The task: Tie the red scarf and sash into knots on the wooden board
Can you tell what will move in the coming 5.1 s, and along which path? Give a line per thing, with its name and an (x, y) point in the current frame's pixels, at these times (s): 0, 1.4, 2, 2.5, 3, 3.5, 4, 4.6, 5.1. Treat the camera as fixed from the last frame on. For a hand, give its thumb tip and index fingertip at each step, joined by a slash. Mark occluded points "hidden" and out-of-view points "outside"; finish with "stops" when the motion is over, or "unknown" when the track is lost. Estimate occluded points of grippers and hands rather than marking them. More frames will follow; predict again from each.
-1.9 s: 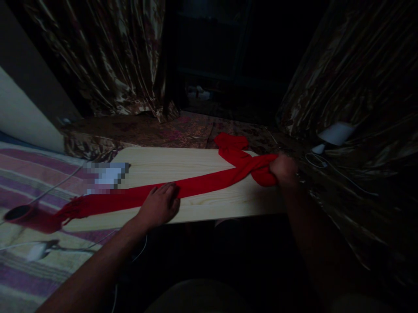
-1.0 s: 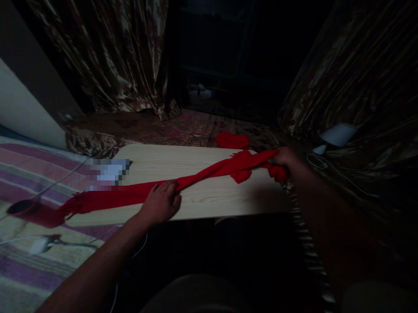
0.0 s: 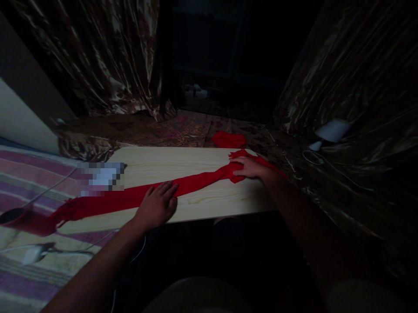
long red fringed scarf: (199, 181) (200, 179) (202, 180) (187, 178) (177, 186) (179, 185) (180, 185) (185, 184) (187, 181)
left hand: (175, 198)/(178, 185) (174, 197)/(173, 185) (192, 194)/(183, 175) (180, 174)/(183, 160) (139, 195)/(143, 184) (149, 193)/(147, 178) (148, 194)/(149, 182) stops
right hand: (234, 173)/(230, 165) (240, 170)/(237, 171) (234, 154)/(228, 147) (188, 170)/(185, 169) (226, 177)/(221, 173) (227, 187)/(222, 179) (236, 167)/(232, 167) (246, 181)/(246, 183) (235, 167)/(235, 168)

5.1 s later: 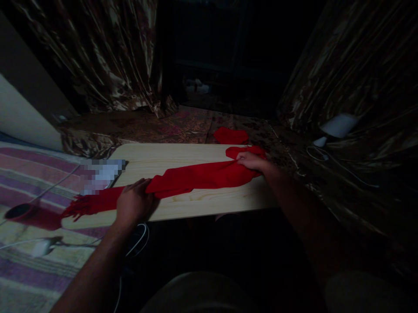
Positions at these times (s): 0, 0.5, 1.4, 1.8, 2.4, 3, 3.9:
long red fringed scarf: (188, 178) (188, 180) (190, 175) (191, 170) (194, 167) (194, 164) (190, 180)
right hand: (237, 163)/(237, 165) (243, 164)/(244, 160) (267, 148)/(263, 147) unknown

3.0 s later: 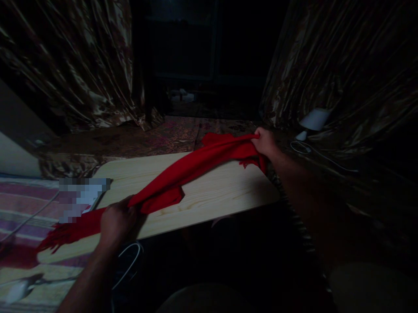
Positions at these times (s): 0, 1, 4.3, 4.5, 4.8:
long red fringed scarf: (180, 173) (178, 190) (179, 195) stops
right hand: (250, 145)/(250, 144) (238, 184)/(240, 183) unknown

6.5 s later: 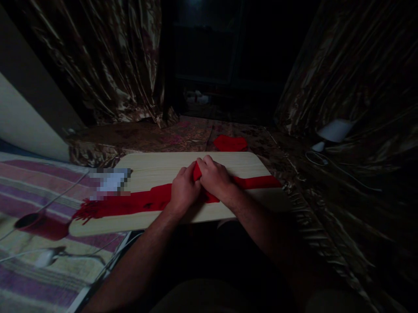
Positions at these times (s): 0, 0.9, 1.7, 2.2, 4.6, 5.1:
long red fringed scarf: (197, 176) (189, 187) (191, 192) stops
left hand: (196, 179)/(195, 162) (152, 195)/(150, 182) (174, 197)/(174, 183) (179, 200)/(174, 183) stops
right hand: (202, 170)/(197, 162) (261, 179)/(256, 176) (239, 190)/(239, 193) (258, 196)/(259, 194) (306, 192)/(301, 190) unknown

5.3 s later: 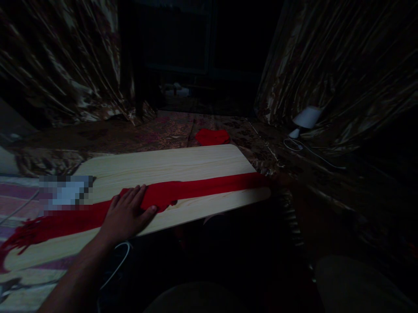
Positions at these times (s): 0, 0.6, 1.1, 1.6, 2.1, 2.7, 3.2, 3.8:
long red fringed scarf: (171, 191) (171, 191) (171, 191) (170, 192) (170, 192) (169, 192) (163, 194) (162, 182)
left hand: (154, 206)/(145, 186) (153, 206)/(145, 185) (154, 206)/(146, 186) (155, 206)/(146, 185) (155, 206)/(146, 185) (156, 206)/(145, 185) (135, 206)/(109, 189) (136, 203)/(122, 191)

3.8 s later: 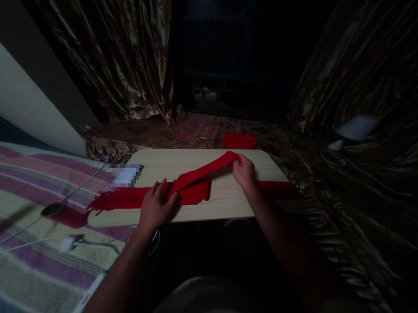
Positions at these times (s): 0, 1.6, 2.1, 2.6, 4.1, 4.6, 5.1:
long red fringed scarf: (197, 178) (208, 189) (211, 188) (207, 182) (195, 181) (196, 181) (198, 180)
right hand: (235, 160)/(230, 155) (230, 191)/(227, 177) (259, 185)/(270, 176) (219, 180)/(225, 171) (264, 167)/(256, 162) (264, 164)/(260, 164) (266, 173)/(263, 174)

